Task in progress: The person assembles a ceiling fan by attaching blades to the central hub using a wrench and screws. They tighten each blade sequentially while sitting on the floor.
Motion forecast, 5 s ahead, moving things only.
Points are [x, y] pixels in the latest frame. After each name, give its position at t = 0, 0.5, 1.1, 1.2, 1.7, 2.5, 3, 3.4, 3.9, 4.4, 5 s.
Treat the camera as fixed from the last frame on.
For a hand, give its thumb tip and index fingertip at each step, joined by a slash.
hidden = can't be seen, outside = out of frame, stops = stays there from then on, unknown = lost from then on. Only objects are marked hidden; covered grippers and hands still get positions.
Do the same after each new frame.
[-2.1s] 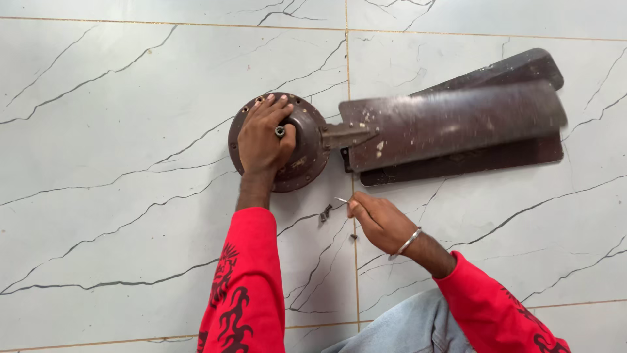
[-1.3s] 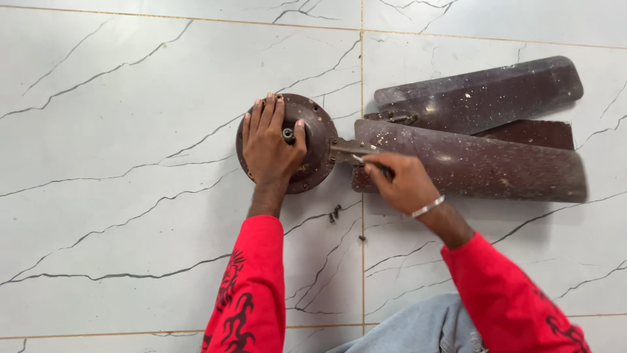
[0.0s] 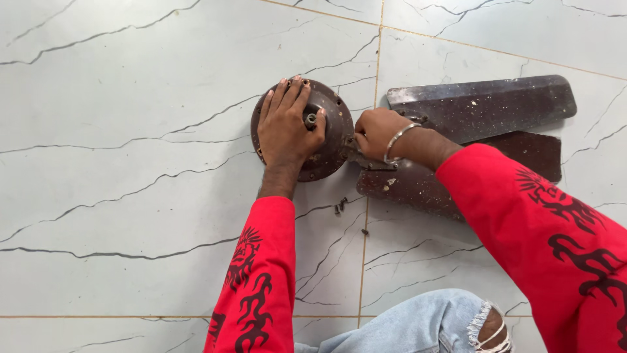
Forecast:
small metal hand tool: [357, 138] [362, 139] [362, 138] [362, 137] [364, 138] [368, 133] [365, 136] [362, 136] [364, 137] [365, 137] [370, 136]
right hand: [358, 137]/[363, 141] [366, 139]/[371, 144] [371, 137]/[387, 129] [371, 134]/[385, 129] [369, 138]/[378, 152] [379, 139]/[387, 133] [383, 139]/[376, 133] [382, 138]/[376, 133] [378, 135]/[386, 130] [374, 143]/[388, 135] [374, 135]/[381, 149]

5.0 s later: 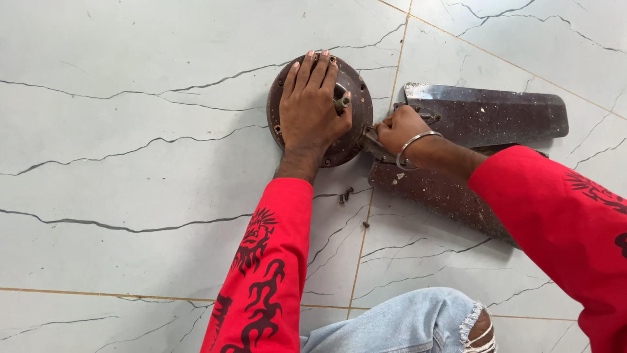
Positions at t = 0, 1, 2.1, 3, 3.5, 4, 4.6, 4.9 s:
right hand: [381, 126]/[385, 142] [379, 122]/[379, 137] [387, 131]/[401, 134] [390, 127]/[407, 121] [393, 121]/[414, 118] [380, 126]/[383, 134] [391, 125]/[397, 120] [391, 124]/[393, 118]

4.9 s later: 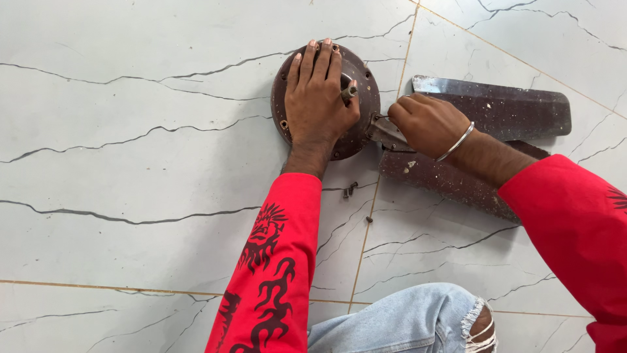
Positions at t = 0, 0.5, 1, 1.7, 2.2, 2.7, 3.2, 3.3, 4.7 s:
right hand: [394, 119]/[396, 112] [395, 120]/[395, 115] [394, 116]/[398, 111] [391, 123]/[403, 122] [384, 113]/[393, 126] [394, 120]/[401, 113] [403, 118]/[394, 111] [398, 120]/[390, 109] [383, 116]/[394, 128]

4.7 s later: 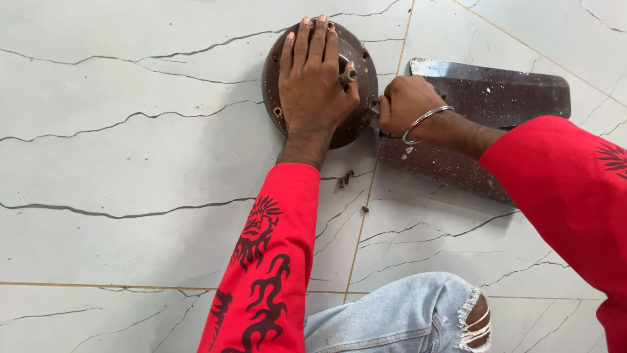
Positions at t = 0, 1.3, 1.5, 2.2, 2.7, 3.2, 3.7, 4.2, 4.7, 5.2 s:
right hand: [384, 102]/[395, 115] [390, 107]/[401, 104] [396, 106]/[400, 106] [384, 97]/[386, 110] [395, 103]/[401, 92] [381, 100]/[390, 114] [386, 98]/[391, 112] [388, 96]/[397, 98] [391, 96]/[393, 96] [384, 100]/[388, 115]

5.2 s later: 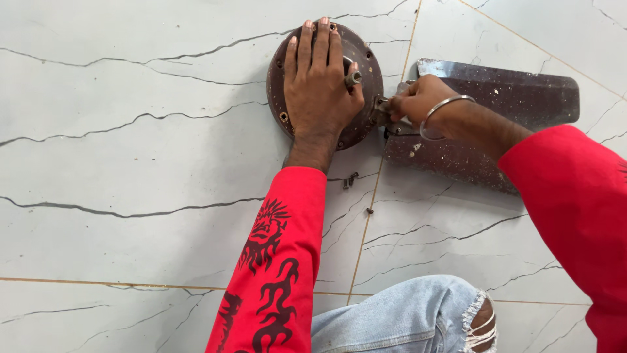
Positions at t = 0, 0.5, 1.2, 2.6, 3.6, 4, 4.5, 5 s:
right hand: [389, 103]/[393, 118] [386, 104]/[389, 113] [387, 98]/[388, 113] [398, 105]/[419, 100] [386, 99]/[404, 112] [382, 99]/[386, 118] [389, 106]/[391, 121] [400, 100]/[414, 93]

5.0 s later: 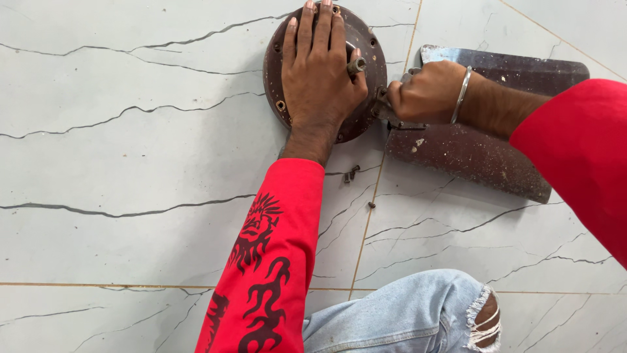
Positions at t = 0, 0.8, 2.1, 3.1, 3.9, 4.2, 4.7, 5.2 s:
small metal hand tool: [389, 92] [396, 86] [389, 91] [383, 94] [384, 91] [386, 92] [385, 112] [381, 108]
right hand: [406, 89]/[420, 81] [393, 88]/[397, 94] [403, 91]/[411, 92] [398, 97]/[420, 88] [389, 95]/[402, 104] [387, 88]/[394, 111] [389, 116]/[388, 107] [392, 112]/[396, 109]

